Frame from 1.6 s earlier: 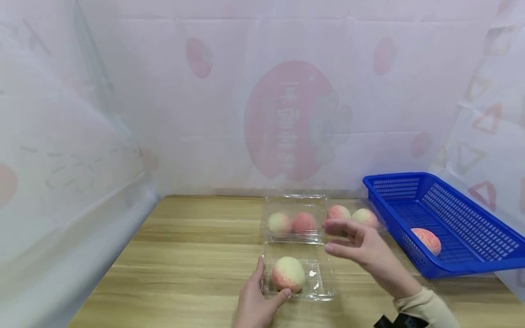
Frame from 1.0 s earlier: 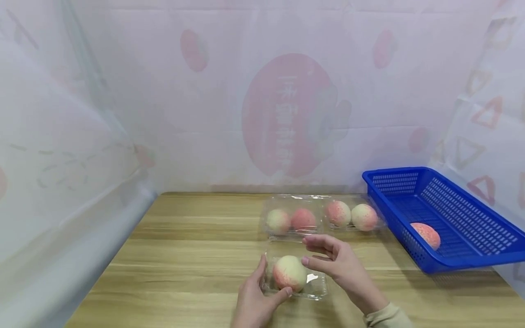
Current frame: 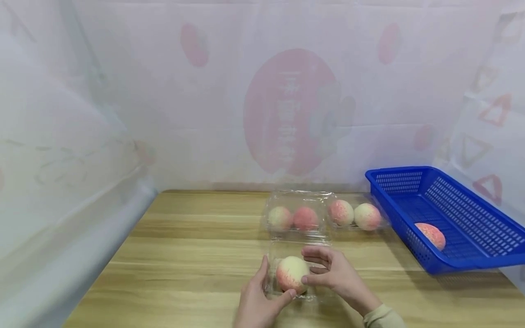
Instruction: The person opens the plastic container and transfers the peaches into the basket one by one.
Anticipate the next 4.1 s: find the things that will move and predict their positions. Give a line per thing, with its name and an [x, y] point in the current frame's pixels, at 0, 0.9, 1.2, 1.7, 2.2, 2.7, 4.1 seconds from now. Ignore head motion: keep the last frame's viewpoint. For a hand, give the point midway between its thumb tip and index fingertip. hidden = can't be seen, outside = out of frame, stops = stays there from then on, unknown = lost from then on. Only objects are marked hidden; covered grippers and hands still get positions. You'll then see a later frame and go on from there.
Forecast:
right hand: [294, 261] [281, 267] [279, 267] [277, 267] [277, 268] [279, 266] [283, 257]

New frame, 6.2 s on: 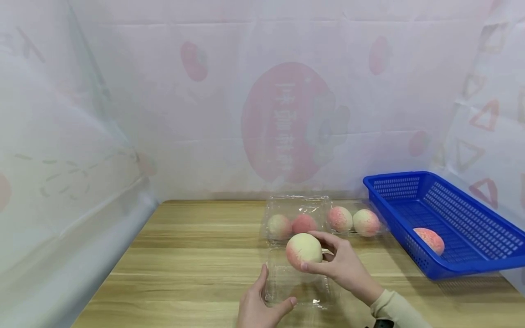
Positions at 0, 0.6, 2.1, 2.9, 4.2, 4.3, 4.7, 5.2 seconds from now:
yellow and pink peach: [304, 251] [313, 245] [436, 231] [444, 233] [445, 252] [445, 251] [452, 251] [452, 251]
right hand: [297, 247] [307, 241] [432, 224] [439, 228] [433, 241] [434, 241] [436, 236] [428, 239]

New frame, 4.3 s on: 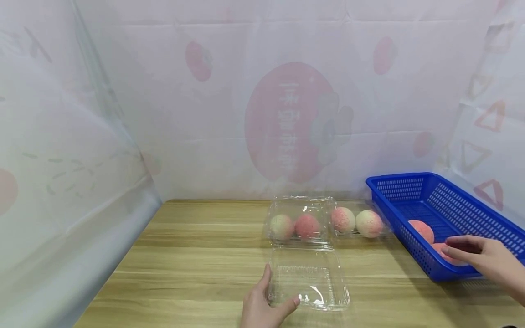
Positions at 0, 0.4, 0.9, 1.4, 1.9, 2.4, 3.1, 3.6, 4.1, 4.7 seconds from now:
left hand: [276, 278] [276, 278] [276, 278] [276, 279] [275, 279] [276, 278] [275, 278] [266, 276] stops
right hand: [437, 242] [440, 238] [432, 240] [400, 256] [344, 261] [338, 270] [334, 276] stops

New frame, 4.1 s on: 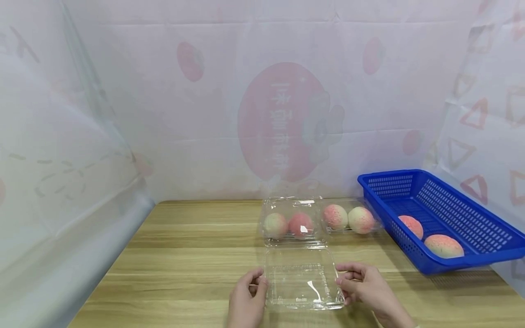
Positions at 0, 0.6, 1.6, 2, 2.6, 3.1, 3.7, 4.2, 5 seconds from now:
open clear plastic clamshell container: [299, 260] [299, 261] [296, 252] [282, 242] [244, 223] [227, 228] [218, 237] stops
left hand: [259, 274] [259, 275] [252, 265] [239, 252] [202, 234] [186, 235] [176, 238] [171, 239] [194, 216]
right hand: [328, 273] [329, 272] [324, 262] [312, 250] [272, 236] [252, 241] [236, 253] [230, 254] [268, 237]

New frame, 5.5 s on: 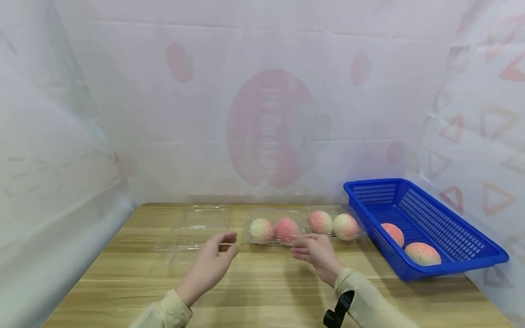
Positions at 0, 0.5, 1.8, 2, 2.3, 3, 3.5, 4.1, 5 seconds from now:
clear plastic container with two peaches: [274, 230] [274, 230] [276, 230] [275, 230] [275, 231] [276, 233] [277, 232] [280, 231] [277, 258]
left hand: [233, 239] [239, 238] [242, 236] [244, 237] [246, 240] [245, 242] [245, 236] [244, 236] [239, 262]
right hand: [287, 240] [304, 237] [295, 240] [295, 240] [295, 240] [296, 244] [298, 243] [301, 242] [304, 266]

